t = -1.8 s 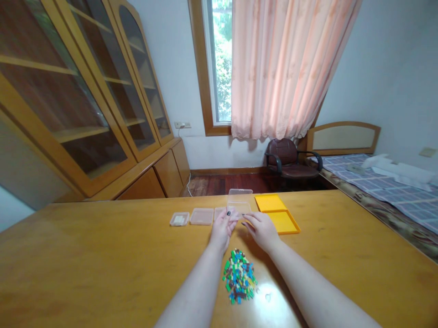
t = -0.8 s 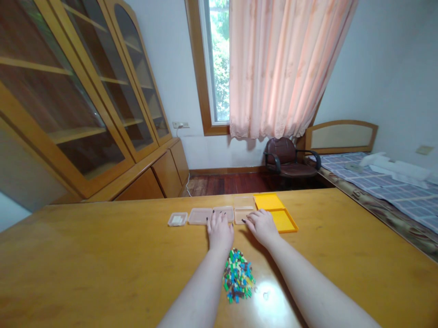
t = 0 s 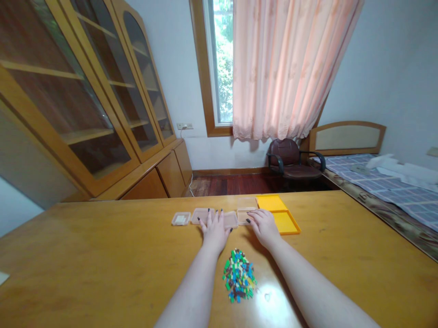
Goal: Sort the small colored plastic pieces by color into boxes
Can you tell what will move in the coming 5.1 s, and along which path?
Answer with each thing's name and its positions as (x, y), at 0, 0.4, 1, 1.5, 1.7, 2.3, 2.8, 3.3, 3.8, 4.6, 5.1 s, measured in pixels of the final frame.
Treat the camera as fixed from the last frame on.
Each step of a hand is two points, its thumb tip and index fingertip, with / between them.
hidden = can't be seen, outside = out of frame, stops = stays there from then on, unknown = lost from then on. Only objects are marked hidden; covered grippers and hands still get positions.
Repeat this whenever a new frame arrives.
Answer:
clear rectangular hinged plastic box: (227, 219) (228, 219) (235, 218) (239, 219) (239, 218) (240, 220) (242, 220) (248, 221) (249, 223) (220, 212) (223, 212)
left hand: (228, 227)/(222, 211) (229, 228)/(223, 211) (233, 227)/(226, 208) (234, 220)/(232, 211) (233, 221)/(231, 213) (239, 223)/(234, 214) (238, 225)/(230, 205) (238, 231)/(230, 205) (237, 238)/(235, 207) (217, 217)/(208, 205) (220, 219)/(213, 206)
right hand: (250, 219)/(247, 215) (248, 221)/(246, 215) (245, 229)/(247, 208) (245, 227)/(243, 214) (244, 223)/(242, 215) (245, 222)/(245, 218) (250, 215)/(247, 213) (263, 206)/(255, 210) (263, 205)/(255, 209) (260, 210)/(253, 212) (255, 215)/(249, 215)

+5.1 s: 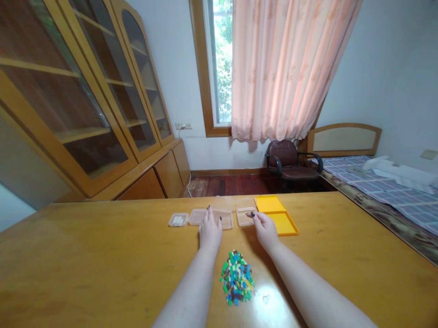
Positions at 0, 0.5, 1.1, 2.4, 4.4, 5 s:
clear rectangular hinged plastic box: (199, 216) (199, 216) (201, 217) (235, 229) (222, 227) (224, 221)
left hand: (218, 220)/(212, 206) (225, 225)/(229, 218) (211, 226)/(208, 215) (235, 235)/(239, 224) unknown
right hand: (253, 215)/(247, 216) (233, 243)/(227, 231) (233, 244)/(229, 227) (240, 231)/(239, 215) (240, 235)/(235, 216) (237, 234)/(234, 234)

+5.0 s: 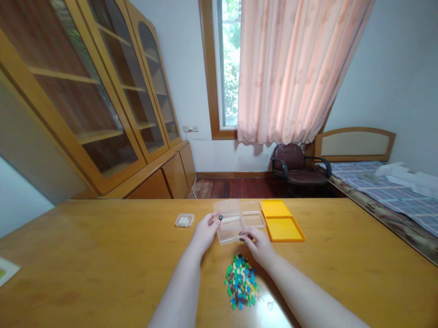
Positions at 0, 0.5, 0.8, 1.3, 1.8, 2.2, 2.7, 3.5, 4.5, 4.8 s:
clear rectangular hinged plastic box: (229, 223) (207, 224) (208, 224) (207, 224) (207, 215) stops
small clear box with white label: (185, 220) (185, 220) (185, 220) (185, 220) (185, 220) (183, 219) (184, 221) (248, 223) (242, 226) (243, 227)
left hand: (220, 218)/(220, 215) (199, 220)/(200, 222) (198, 223)/(197, 223) (227, 239)/(218, 227) (218, 227)/(215, 219) (198, 220)/(197, 212) (190, 220)/(182, 215) (240, 230)/(244, 222) (239, 234)/(242, 221) (239, 235)/(243, 224)
right hand: (242, 237)/(239, 237) (245, 238)/(241, 224) (245, 238)/(241, 227) (245, 238)/(240, 229) (245, 237)/(240, 230) (245, 237)/(240, 230) (245, 237)/(240, 230) (243, 232)/(241, 219) (244, 231)/(242, 224) (244, 231)/(243, 227)

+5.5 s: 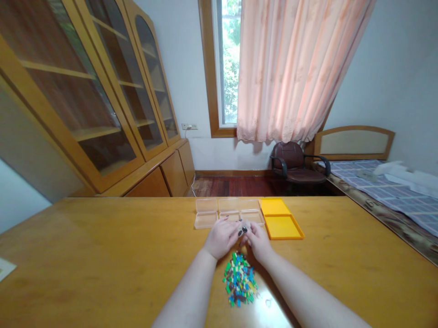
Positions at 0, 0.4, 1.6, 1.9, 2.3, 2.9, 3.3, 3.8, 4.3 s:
small clear box with white label: (243, 226) (244, 227) (233, 229) (205, 222) (179, 225) (179, 219) stops
left hand: (239, 233)/(245, 225) (239, 231)/(244, 226) (224, 214)/(228, 216) (198, 207)/(201, 209) (172, 216)/(174, 218) (193, 221)/(179, 218) (189, 215)/(177, 215) (194, 215)/(197, 210) (226, 236)/(227, 224)

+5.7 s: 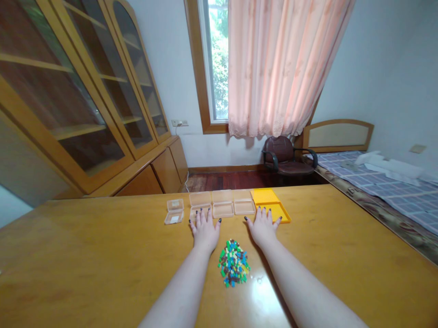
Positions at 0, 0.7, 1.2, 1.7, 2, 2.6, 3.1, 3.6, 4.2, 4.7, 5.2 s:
small brown plastic piece: hidden hidden hidden (230, 239) (234, 228) (226, 220) stops
small brown plastic piece: hidden hidden hidden hidden hidden hidden hidden hidden (230, 236) (232, 232) (226, 222)
left hand: (218, 221)/(210, 210) (226, 231)/(230, 230) (229, 228)/(228, 235) (227, 243)/(233, 240) (230, 241)/(235, 232) (223, 231)/(227, 222) (224, 240)/(231, 241) (224, 240)/(231, 243) (225, 242)/(233, 243) (225, 240)/(234, 235) (231, 245)/(238, 246)
right hand: (248, 218)/(260, 208) (242, 240)/(237, 235) (240, 250)/(233, 237) (242, 239)/(239, 233) (242, 238)/(239, 230) (241, 241)/(236, 235) (239, 246)/(234, 238) (239, 251)/(232, 245) (241, 240)/(236, 237) (244, 236)/(240, 238) (243, 244)/(238, 244)

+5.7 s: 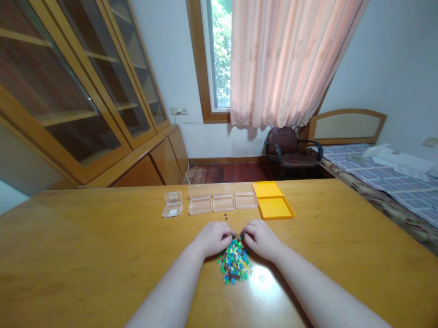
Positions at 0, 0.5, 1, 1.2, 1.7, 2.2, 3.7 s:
small brown plastic piece: hidden (237, 239) (232, 228) (226, 220) stops
left hand: (231, 238)/(236, 241) (232, 241)/(240, 241) (229, 232)/(233, 229) (225, 226)/(228, 222) (230, 241)/(239, 240) (228, 236)/(237, 235) (222, 227)/(228, 224)
right hand: (245, 235)/(244, 239) (245, 234)/(245, 239) (245, 233)/(244, 238) (244, 234)/(244, 240) (246, 228)/(247, 237) (247, 226)/(246, 235) (236, 250)/(228, 237)

